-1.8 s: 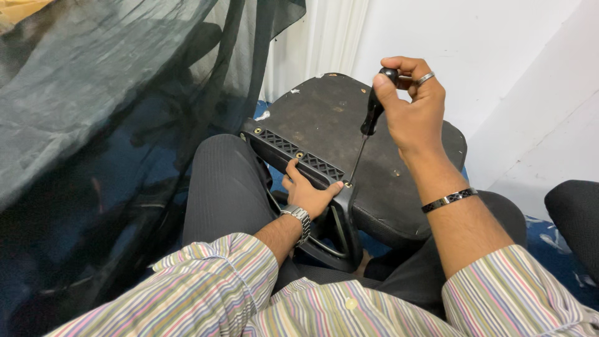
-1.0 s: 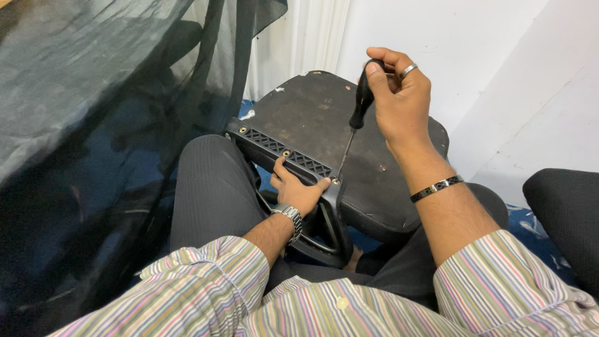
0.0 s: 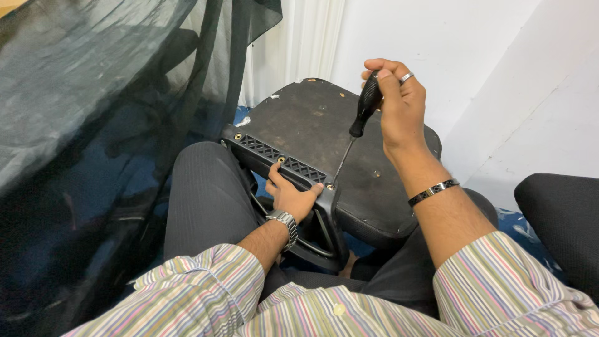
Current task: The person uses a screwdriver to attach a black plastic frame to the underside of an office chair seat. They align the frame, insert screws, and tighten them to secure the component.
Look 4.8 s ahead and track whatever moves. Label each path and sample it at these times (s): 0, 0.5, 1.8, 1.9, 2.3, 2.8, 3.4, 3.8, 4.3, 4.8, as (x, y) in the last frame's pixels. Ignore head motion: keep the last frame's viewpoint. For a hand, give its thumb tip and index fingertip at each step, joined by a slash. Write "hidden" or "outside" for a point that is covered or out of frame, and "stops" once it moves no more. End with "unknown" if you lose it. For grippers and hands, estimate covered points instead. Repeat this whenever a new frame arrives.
right hand: (380, 71)/(366, 66) (373, 73)/(365, 60) (374, 78)/(364, 67) (385, 80)/(366, 71) (382, 73)/(367, 68) (387, 76)/(370, 65) (388, 78)/(376, 66) (378, 68)/(372, 68) (386, 77)/(379, 65) (354, 84)/(369, 67)

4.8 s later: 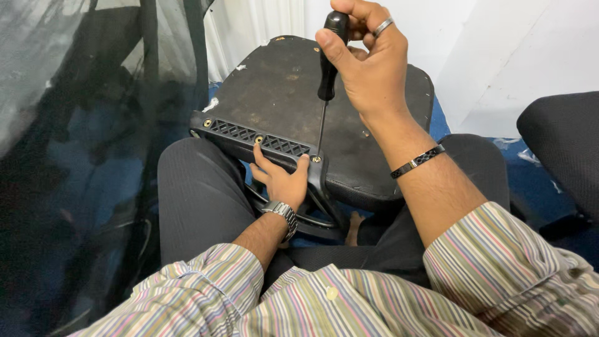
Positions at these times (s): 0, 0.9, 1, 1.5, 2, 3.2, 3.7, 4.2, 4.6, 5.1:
left hand: (306, 157)/(252, 143) (288, 149)/(252, 140) (286, 150)/(252, 141) (287, 149)/(253, 139) (289, 149)/(253, 140) (290, 149)/(254, 141) (290, 149)/(254, 141) (291, 150)/(253, 141) (300, 153)/(252, 140) (302, 153)/(252, 139)
right hand: (321, 34)/(335, 9) (335, 17)/outside (351, 17)/(341, 5) (332, 15)/outside (333, 27)/(330, 10) (332, 35)/(322, 10) (327, 29)/(327, 4) (338, 23)/(341, 2) (358, 21)/(353, 2) (337, 28)/(343, 3)

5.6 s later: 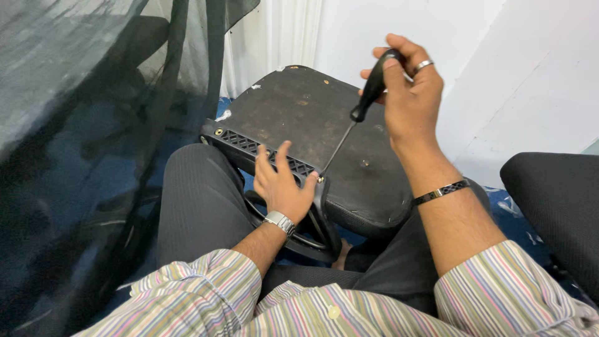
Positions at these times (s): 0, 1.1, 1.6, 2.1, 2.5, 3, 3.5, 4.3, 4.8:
long black-handled screwdriver: (358, 113) (335, 158) (334, 158) (334, 158) (335, 158) (334, 159) (335, 160) (337, 158) (326, 149)
left hand: (314, 176)/(286, 145) (321, 184)/(314, 179) (324, 184)/(314, 171) (322, 183)/(319, 178) (322, 182)/(317, 176) (324, 184)/(315, 171) (322, 182)/(319, 176) (319, 173)/(294, 156) (305, 175)/(262, 155)
right hand: (391, 63)/(389, 40) (352, 181)/(361, 160) (348, 183)/(353, 165) (346, 184)/(352, 166) (346, 184)/(352, 165) (346, 184)/(351, 165) (345, 184)/(352, 166) (339, 167)/(345, 159) (319, 179)/(316, 171)

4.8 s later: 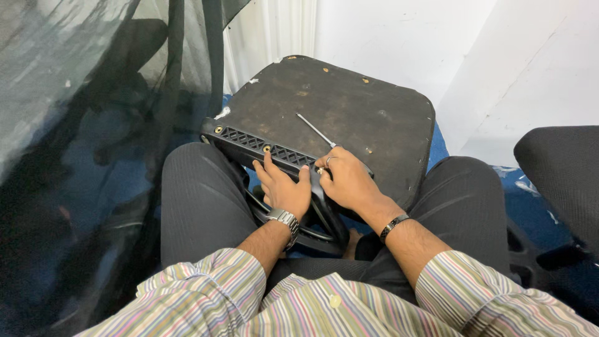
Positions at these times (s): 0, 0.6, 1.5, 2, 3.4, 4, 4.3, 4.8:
small metal screw: (321, 170) hidden hidden hidden hidden (362, 147) hidden hidden
left hand: (308, 169)/(264, 152) (305, 167)/(255, 161) (304, 166)/(253, 161) (303, 164)/(252, 161) (303, 166)/(252, 163) (304, 166)/(253, 164) (296, 165)/(244, 165) (295, 165)/(245, 165)
right hand: (321, 172)/(319, 164) (319, 168)/(312, 164) (320, 169)/(315, 160) (318, 167)/(317, 163) (317, 170)/(314, 170) (368, 151)/(365, 145) (528, 146)/(529, 145) outside/(594, 194)

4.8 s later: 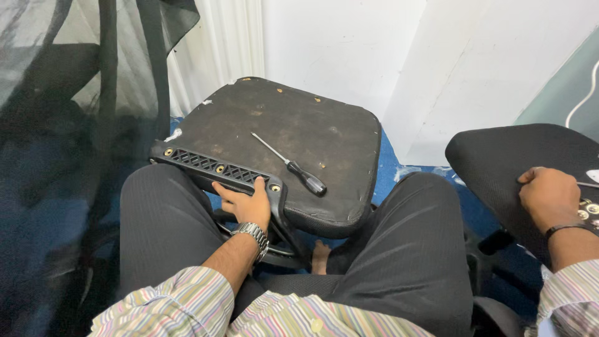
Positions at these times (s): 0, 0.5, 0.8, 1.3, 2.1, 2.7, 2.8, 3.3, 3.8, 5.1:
long black-handled screwdriver: (292, 166) (292, 166) (292, 166) (292, 166) (292, 166) (292, 166) (292, 166) (292, 166) (292, 166) (327, 113)
black plastic armrest frame: (232, 201) (234, 200) (241, 203) (249, 203) (251, 186) (334, 54) (334, 46) (284, 123) (280, 132) (277, 128)
left hand: (262, 180)/(211, 184) (244, 172)/(217, 182) (219, 175)/(233, 183) (220, 174)/(235, 182) (245, 160)/(222, 147) (301, 167)/(282, 136) (295, 163)/(277, 139) (249, 149)/(258, 154) (254, 149)/(258, 164) (257, 146)/(260, 165)
right hand: (530, 188)/(524, 180) (347, 156)/(347, 152) (265, 212)/(275, 169) (277, 202)/(285, 163) (305, 189)/(303, 162) (386, 50)/(405, 11) (374, 52)/(396, 15) (332, 138)/(321, 118) (318, 169)/(323, 146) (368, 77)/(375, 69)

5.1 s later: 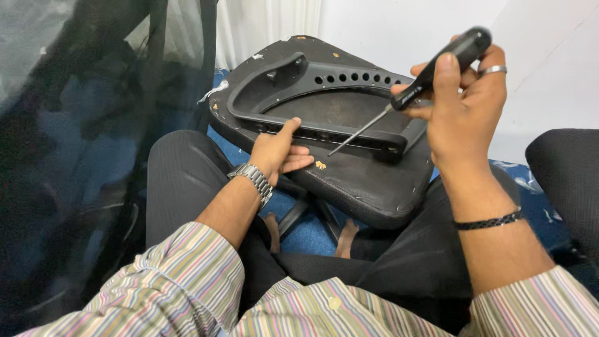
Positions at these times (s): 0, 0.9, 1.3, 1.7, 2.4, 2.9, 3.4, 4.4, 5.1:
long black-handled screwdriver: (407, 95) (376, 81) (366, 91) (378, 91) (455, 133) (521, 171) (536, 184) (460, 126) (339, 135)
black plastic armrest frame: (323, 105) (325, 123) (335, 121) (340, 119) (398, 110) stops
screwdriver with black and grey grip: hidden hidden hidden hidden outside outside outside outside (463, 130)
left hand: (296, 121)/(295, 141) (268, 145)/(269, 153) (289, 163)/(282, 163) (287, 150)/(269, 146) (445, 119)/(470, 132) (533, 162)/(538, 171) (551, 178)/(550, 188) (465, 120)/(467, 129) (334, 143)/(339, 131)
right hand: (446, 59)/(455, 50) (419, 39)/(415, 26) (394, 51)/(392, 44) (421, 54)/(414, 38) (484, 138)/(470, 130) outside/(586, 174) outside outside (430, 100)/(424, 95)

